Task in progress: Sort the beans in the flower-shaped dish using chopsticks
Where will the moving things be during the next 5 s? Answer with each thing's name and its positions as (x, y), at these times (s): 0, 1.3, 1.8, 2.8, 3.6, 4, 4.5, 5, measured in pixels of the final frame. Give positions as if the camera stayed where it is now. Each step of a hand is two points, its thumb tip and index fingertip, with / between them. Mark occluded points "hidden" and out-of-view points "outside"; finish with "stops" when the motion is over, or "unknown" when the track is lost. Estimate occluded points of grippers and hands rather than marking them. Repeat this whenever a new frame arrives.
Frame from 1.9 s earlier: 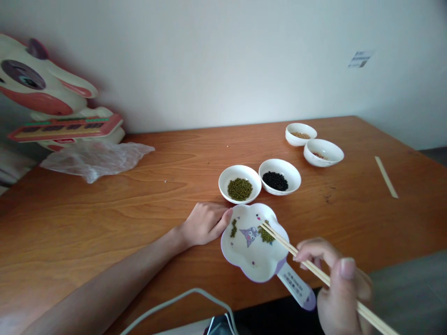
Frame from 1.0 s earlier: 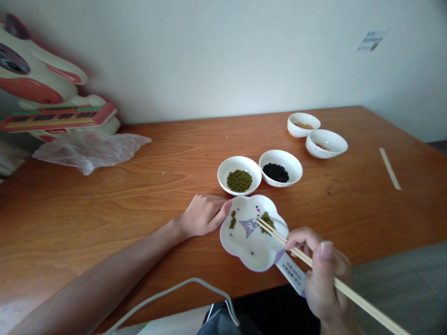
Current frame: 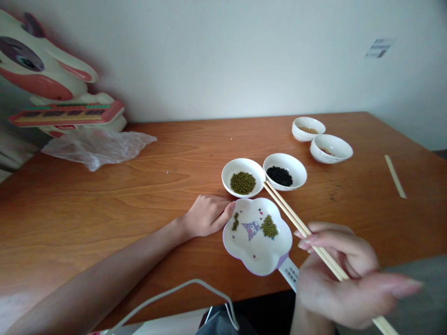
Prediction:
pair of wooden chopsticks: hidden (316, 263) (317, 263) (315, 261) (313, 242) (328, 257) (321, 273) (314, 270)

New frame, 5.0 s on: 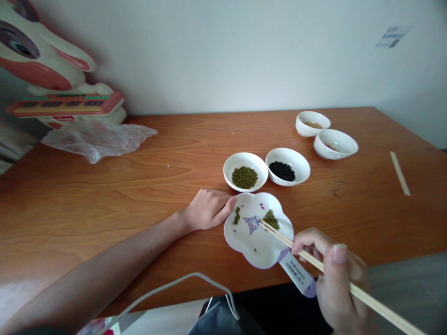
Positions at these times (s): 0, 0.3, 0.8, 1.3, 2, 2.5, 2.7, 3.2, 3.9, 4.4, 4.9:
pair of wooden chopsticks: (318, 264) (315, 262) (316, 263) (316, 263) (317, 261) (315, 230) (332, 242) (327, 267) (325, 261) (324, 248) (324, 250)
right hand: (338, 248)/(298, 260) (334, 247)/(296, 257) (332, 246)/(296, 259) (323, 243)/(291, 254) (336, 245)/(294, 254) (380, 232)/(299, 218) (413, 252)/(316, 234) (346, 249)/(303, 261) (335, 243)/(299, 255) (429, 287)/(313, 249) (401, 270)/(309, 247)

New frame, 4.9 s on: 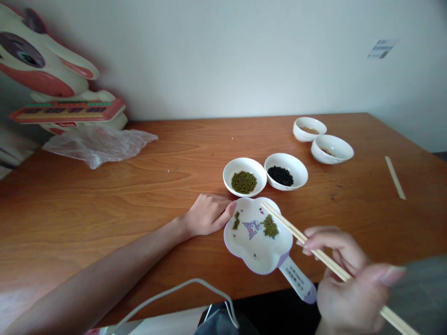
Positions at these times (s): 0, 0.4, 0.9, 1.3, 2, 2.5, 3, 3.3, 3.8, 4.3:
pair of wooden chopsticks: (321, 256) (323, 275) (316, 269) (317, 268) (320, 245) (293, 272) (316, 274) (318, 275) (318, 286) (320, 287)
right hand: (394, 275)/(307, 252) (356, 273)/(303, 267) (336, 257)/(294, 262) (342, 258)/(298, 260) (384, 254)/(303, 238) (306, 258)/(274, 264) (355, 276)/(303, 271) (353, 277)/(304, 270) (355, 289)/(302, 282) (338, 277)/(299, 279)

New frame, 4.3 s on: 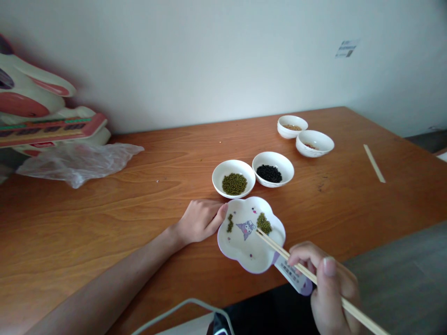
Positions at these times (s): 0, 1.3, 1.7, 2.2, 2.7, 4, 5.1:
pair of wooden chopsticks: (311, 276) (319, 253) (320, 273) (311, 277) (305, 274) (309, 270) (331, 267)
right hand: (325, 264)/(292, 272) (413, 286)/(314, 247) (354, 276)/(308, 265) (327, 270)/(291, 269) (318, 266)/(288, 268) (367, 285)/(304, 272) (341, 245)/(311, 259)

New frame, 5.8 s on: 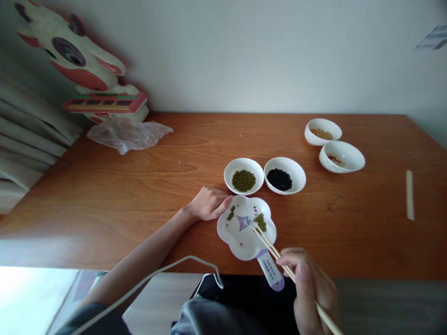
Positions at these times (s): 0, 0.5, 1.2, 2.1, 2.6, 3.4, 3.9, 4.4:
pair of wooden chopsticks: (292, 275) (283, 283) (291, 278) (299, 283) (288, 265) (295, 260) (292, 258) (282, 263)
right hand: (299, 267)/(279, 266) (294, 289)/(273, 275) (310, 284)/(285, 273) (300, 267)/(280, 263) (286, 247)/(271, 248) (301, 245)/(275, 245) (298, 244)/(273, 244) (291, 249)/(267, 247)

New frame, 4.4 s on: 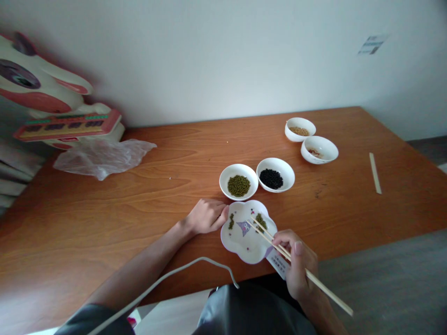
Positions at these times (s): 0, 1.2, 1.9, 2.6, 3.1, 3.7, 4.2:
pair of wooden chopsticks: (290, 259) (284, 248) (291, 247) (294, 233) (296, 263) (293, 259) (300, 258)
right hand: (295, 244)/(273, 247) (286, 236)/(269, 239) (294, 231)/(273, 237) (320, 232)/(277, 225) (311, 254)/(283, 258) (302, 248)/(278, 251) (306, 245)/(282, 246)

